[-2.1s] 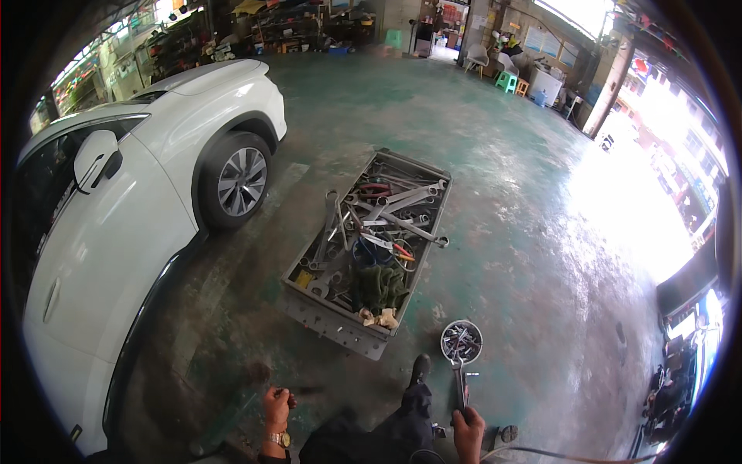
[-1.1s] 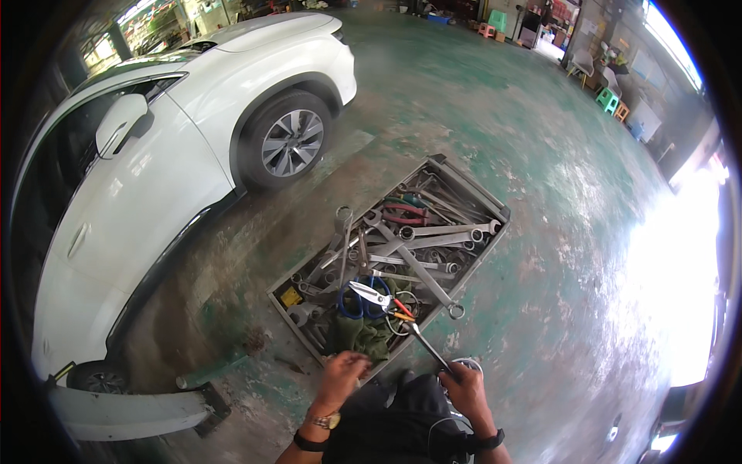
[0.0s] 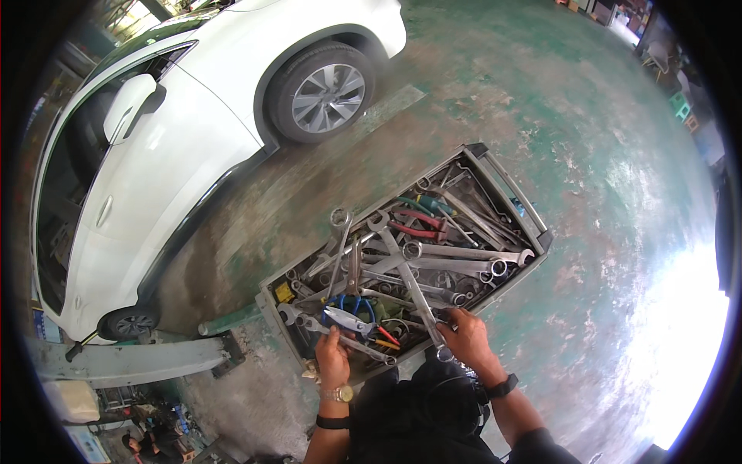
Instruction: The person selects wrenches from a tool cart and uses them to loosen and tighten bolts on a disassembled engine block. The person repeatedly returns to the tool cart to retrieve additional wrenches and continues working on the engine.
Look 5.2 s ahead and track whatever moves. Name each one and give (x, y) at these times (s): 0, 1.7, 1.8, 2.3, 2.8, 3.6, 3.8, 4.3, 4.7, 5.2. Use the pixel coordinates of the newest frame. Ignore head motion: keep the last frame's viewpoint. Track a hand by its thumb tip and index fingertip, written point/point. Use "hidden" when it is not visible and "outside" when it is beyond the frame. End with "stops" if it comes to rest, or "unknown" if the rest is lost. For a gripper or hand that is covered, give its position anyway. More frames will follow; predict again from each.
right hand: (438, 327)/(445, 317) (442, 272)/(441, 243) (441, 272)/(441, 244) (471, 235)/(479, 219) (454, 266)/(452, 243) (454, 272)/(448, 246) (451, 261)/(449, 240) (435, 211)/(434, 198) (453, 194)/(454, 182) (425, 216)/(413, 207)

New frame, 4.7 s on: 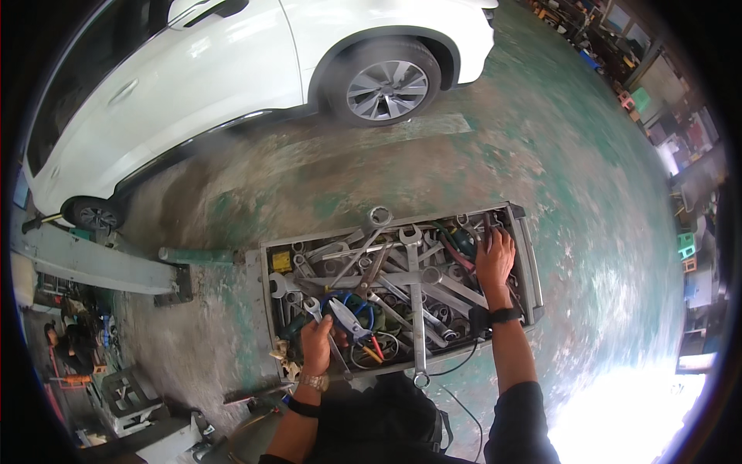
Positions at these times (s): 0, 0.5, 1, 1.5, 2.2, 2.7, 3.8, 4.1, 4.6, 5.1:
long steel combination wrench: hidden hidden hidden hidden hidden hidden (444, 264) (468, 249) (443, 296) (388, 319)
green-handled pincers: hidden hidden hidden (445, 239) (441, 236) hidden hidden hidden (455, 259) (455, 259)
left hand: (328, 315)/(335, 327) (333, 314)/(337, 329) (331, 314)/(338, 329) (331, 315)/(338, 329) (334, 314)/(338, 330) (338, 315)/(343, 329) (339, 313)/(343, 329) (335, 314)/(341, 329) (328, 313)/(334, 328) (339, 331)/(349, 327)
right hand: (483, 241)/(490, 230) (450, 248)/(445, 235) (472, 236)/(470, 228) (447, 254)/(441, 246) (446, 248)/(443, 245) (458, 248)/(452, 240) (459, 267)/(463, 266) (494, 248)/(493, 247) (486, 300)/(483, 296) (416, 307)/(419, 300)

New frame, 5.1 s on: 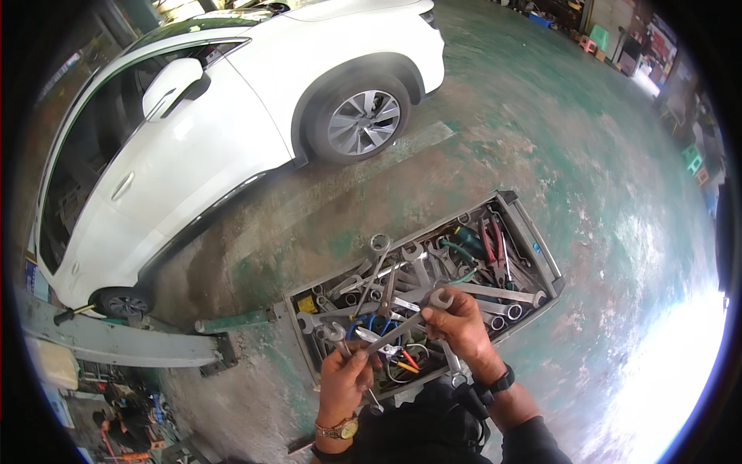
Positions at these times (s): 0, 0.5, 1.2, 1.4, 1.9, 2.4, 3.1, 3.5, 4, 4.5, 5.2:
shiny combination wrench: (354, 367) (358, 360) (350, 364) (350, 365) (352, 372) (355, 374) (354, 376) (351, 383) (351, 391) (370, 376) (369, 374)
long steel combination wrench: (401, 329) (439, 309) (375, 352) (375, 353) (376, 362) (377, 365) (371, 374) (371, 382) (374, 392) (384, 371) (385, 369)
left hand: (361, 350)/(370, 345) (353, 346)/(366, 331) (347, 349)/(353, 332) (346, 351)/(351, 331) (349, 358)/(353, 343) (349, 359)/(352, 338) (349, 371)/(355, 353) (352, 382)/(358, 362) (352, 395)/(358, 379) (368, 374)/(376, 355) (369, 366)/(374, 349)
right hand: (423, 313)/(425, 306) (444, 311)/(427, 321) (382, 364)/(383, 374) (381, 365)/(380, 375) (382, 371)/(385, 379) (382, 375)/(382, 378) (376, 387)/(374, 380) (378, 394)/(372, 380) (381, 403)/(376, 389) (386, 385)/(382, 379) (387, 377)/(386, 387)

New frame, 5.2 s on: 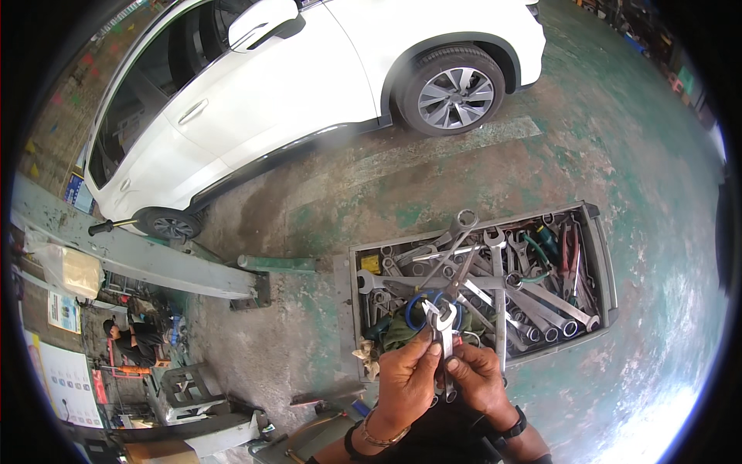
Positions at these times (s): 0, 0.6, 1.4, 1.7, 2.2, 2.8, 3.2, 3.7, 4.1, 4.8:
long steel combination wrench: (448, 351) (453, 341) (442, 334) stops
slim steel combination wrench: hidden hidden hidden hidden hidden hidden (527, 253) (568, 248) (545, 291) (543, 307)
left hand: (437, 345)/(447, 328) (424, 318)/(428, 317) (439, 316)/(439, 327) (434, 318)/(438, 328) (435, 320)/(438, 328) (437, 320)/(440, 328) (440, 321)/(443, 328) stops
right hand: (447, 361)/(441, 371) (451, 346)/(450, 343) (530, 277)/(531, 271) (516, 262)/(517, 257) (510, 268)/(515, 266) (513, 263)/(519, 262) (516, 263)/(522, 262) (573, 249)/(571, 248) (567, 295)/(560, 289) (543, 311)/(532, 308)

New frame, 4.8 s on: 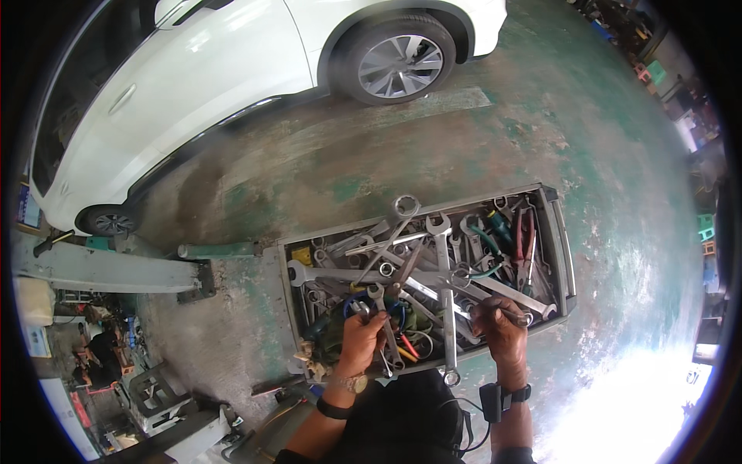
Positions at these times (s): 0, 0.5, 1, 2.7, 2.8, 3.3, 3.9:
shiny combination wrench: (374, 340) (380, 340) (395, 347) (408, 363) (409, 365) (411, 371) (411, 382)
long steel combination wrench: (386, 328) (390, 323) (405, 327) (416, 353) (417, 354) (416, 359) (417, 373)
slim steel combination wrench: (496, 306) (454, 351) (470, 311) (442, 359) (440, 360) (441, 365) (446, 377)
left hand: (385, 313)/(389, 322) (387, 311)/(392, 318) (403, 313)/(406, 319) (400, 350)/(416, 327) (398, 350)/(411, 328) (388, 354)/(397, 324) (387, 368)/(398, 338)
right hand: (496, 312)/(484, 306) (449, 378)/(450, 324) (459, 336)/(454, 325) (435, 381)/(431, 364) (432, 382)/(429, 365) (435, 390)/(431, 368) (442, 404)/(437, 379)

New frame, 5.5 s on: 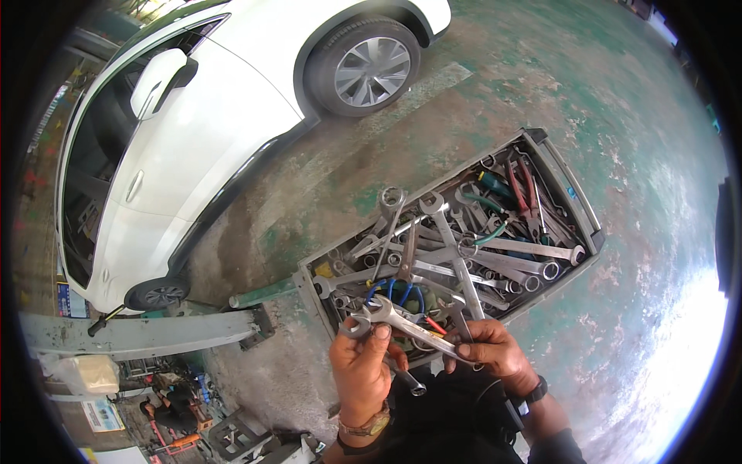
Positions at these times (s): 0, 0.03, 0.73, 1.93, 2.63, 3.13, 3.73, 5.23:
shiny combination wrench: (388, 361) (389, 361) (395, 347) (441, 287) (398, 336) (286, 415) hidden hidden
long steel combination wrench: (424, 335) (425, 336) (430, 323) (494, 280) (429, 313) hidden hidden hidden
slim steel combination wrench: (463, 328) (464, 329) (466, 320) (518, 285) hidden hidden hidden hidden
left hand: (379, 329)/(378, 317) (379, 330)/(378, 317) (371, 313)/(382, 305) (432, 264)/(423, 255) (378, 324)/(394, 323) (274, 417)/(282, 410) (242, 423)/(246, 416) (211, 453)/(213, 450)
right hand: (461, 353)/(441, 350) (462, 351)/(442, 349) (458, 343)/(444, 341) (507, 307)/(501, 312) (449, 338)/(447, 336) (327, 398)/(334, 393) (260, 413)/(268, 411) (207, 443)/(213, 440)

